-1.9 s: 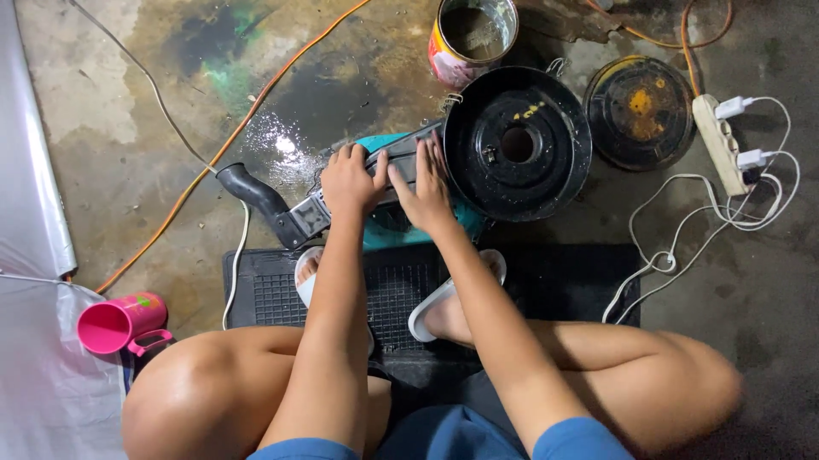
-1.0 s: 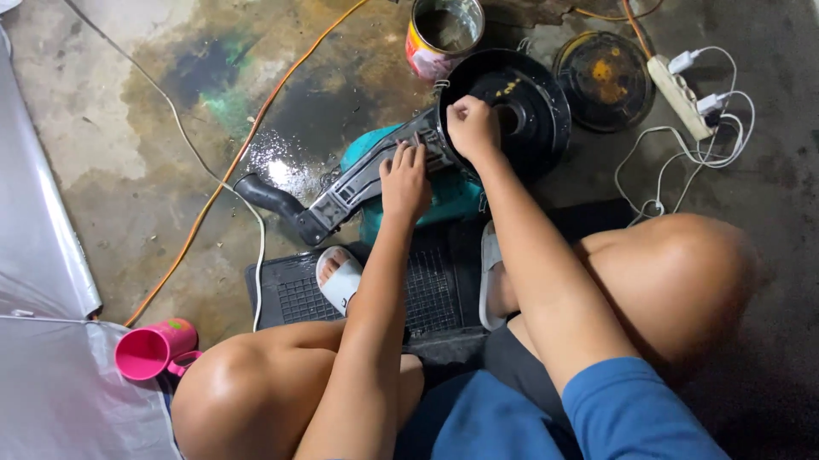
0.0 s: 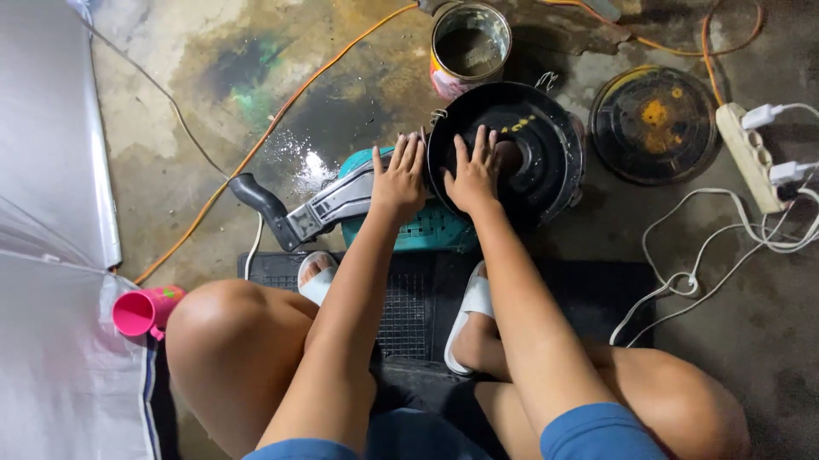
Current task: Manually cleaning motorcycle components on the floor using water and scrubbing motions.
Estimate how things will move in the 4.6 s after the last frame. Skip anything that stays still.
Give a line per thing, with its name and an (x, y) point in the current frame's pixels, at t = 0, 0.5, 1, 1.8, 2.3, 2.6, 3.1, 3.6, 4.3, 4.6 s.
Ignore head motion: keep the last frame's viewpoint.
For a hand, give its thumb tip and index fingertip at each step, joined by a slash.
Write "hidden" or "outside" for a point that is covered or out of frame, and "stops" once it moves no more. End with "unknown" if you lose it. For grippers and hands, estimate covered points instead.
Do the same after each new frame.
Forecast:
left hand: (419, 184)/(422, 141) (409, 184)/(415, 161) (406, 191)/(415, 152) (406, 189)/(414, 148) (418, 178)/(419, 131) (408, 187)/(413, 148) (426, 179)/(413, 144) (447, 203)/(413, 140) (445, 205)/(416, 145) (450, 190)/(416, 134)
right hand: (444, 172)/(458, 136) (441, 177)/(481, 153) (440, 162)/(489, 152) (443, 157)/(486, 152) (446, 150)/(489, 148) (448, 152)/(483, 149) stops

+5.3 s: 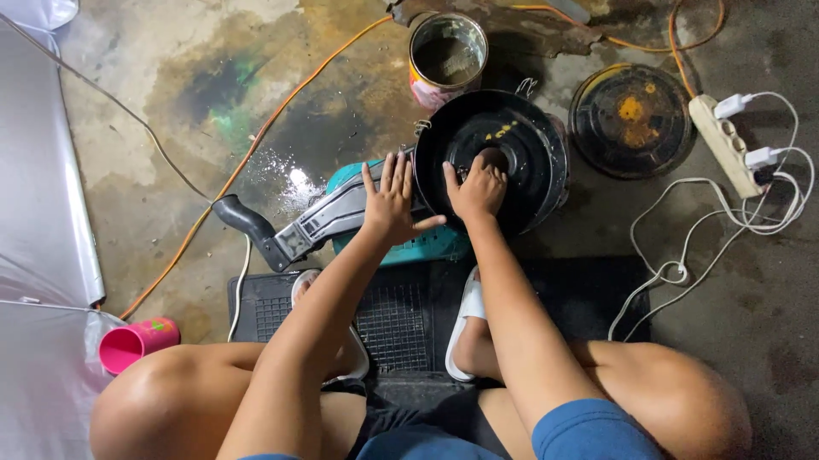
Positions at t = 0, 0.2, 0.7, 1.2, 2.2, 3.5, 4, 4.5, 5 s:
left hand: (445, 222)/(408, 165) (448, 196)/(407, 147) (447, 188)/(408, 144) (448, 189)/(409, 145) (454, 202)/(410, 148) (454, 201)/(407, 149) (455, 200)/(410, 149) (454, 208)/(408, 155) (455, 212)/(409, 161)

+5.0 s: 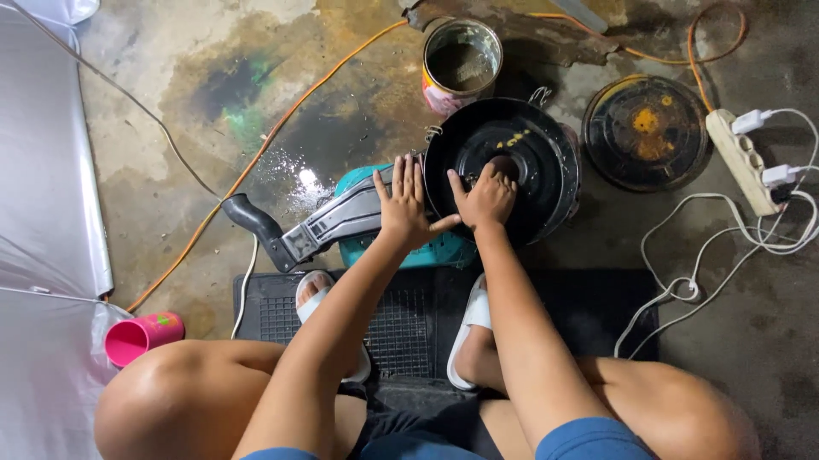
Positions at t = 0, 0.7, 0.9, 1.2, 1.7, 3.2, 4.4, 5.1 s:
left hand: (461, 220)/(417, 166) (460, 206)/(417, 158) (459, 202)/(417, 153) (458, 200)/(418, 153) (461, 205)/(422, 151) (463, 225)/(425, 167) (464, 210)/(424, 157) (467, 207)/(424, 155)

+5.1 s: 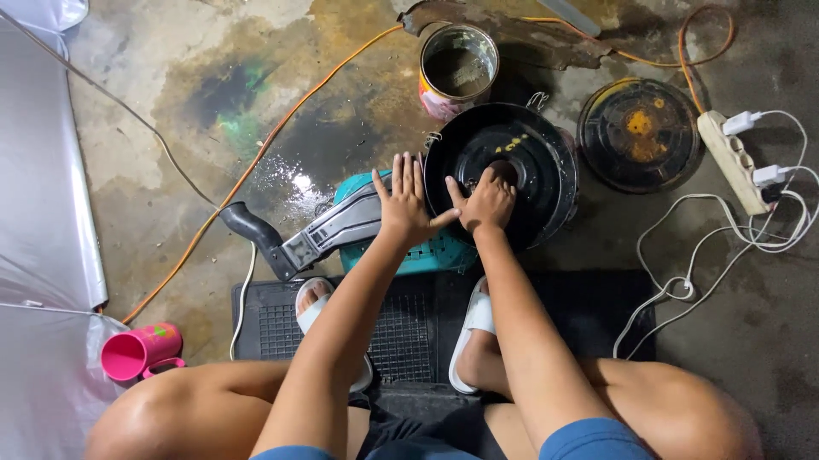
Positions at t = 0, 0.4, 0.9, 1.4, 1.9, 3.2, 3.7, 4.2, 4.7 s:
left hand: (460, 214)/(416, 163) (460, 219)/(415, 167) (458, 210)/(414, 158) (461, 212)/(416, 163) (461, 212)/(416, 164) (475, 230)/(416, 188) (477, 254)/(424, 205) (462, 262)/(419, 191) (441, 242)/(418, 179)

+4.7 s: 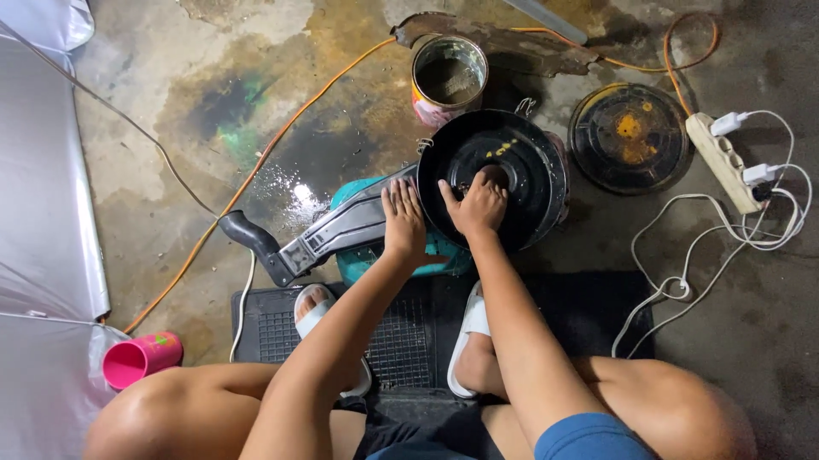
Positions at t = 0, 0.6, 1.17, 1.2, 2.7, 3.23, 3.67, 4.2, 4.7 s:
left hand: (437, 247)/(411, 185) (424, 220)/(415, 170) (421, 216)/(411, 164) (421, 213)/(412, 162) (409, 203)/(411, 160) (415, 227)/(413, 184) (412, 210)/(412, 166) (432, 265)/(412, 190) (434, 246)/(414, 179)

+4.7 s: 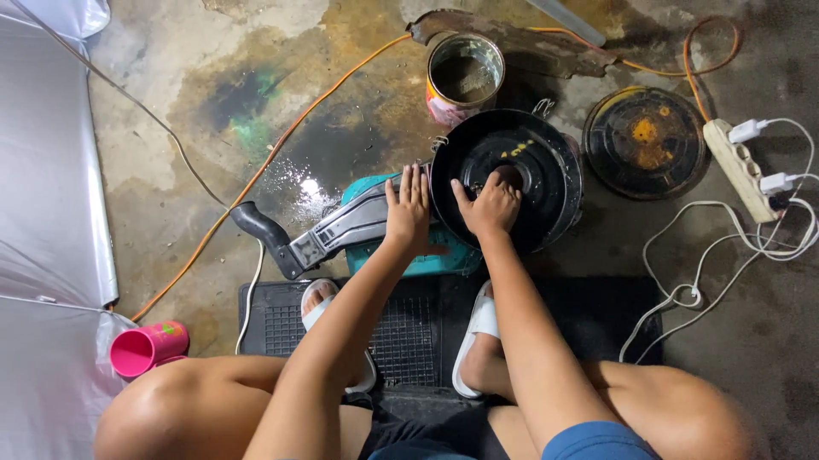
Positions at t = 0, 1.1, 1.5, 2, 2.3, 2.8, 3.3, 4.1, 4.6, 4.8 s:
left hand: (441, 242)/(424, 173) (441, 262)/(424, 183) (443, 253)/(424, 177) (443, 264)/(426, 185) (444, 248)/(426, 172) (444, 243)/(426, 166) (430, 222)/(426, 169) (434, 235)/(423, 164) (440, 249)/(422, 167) (442, 258)/(424, 174)

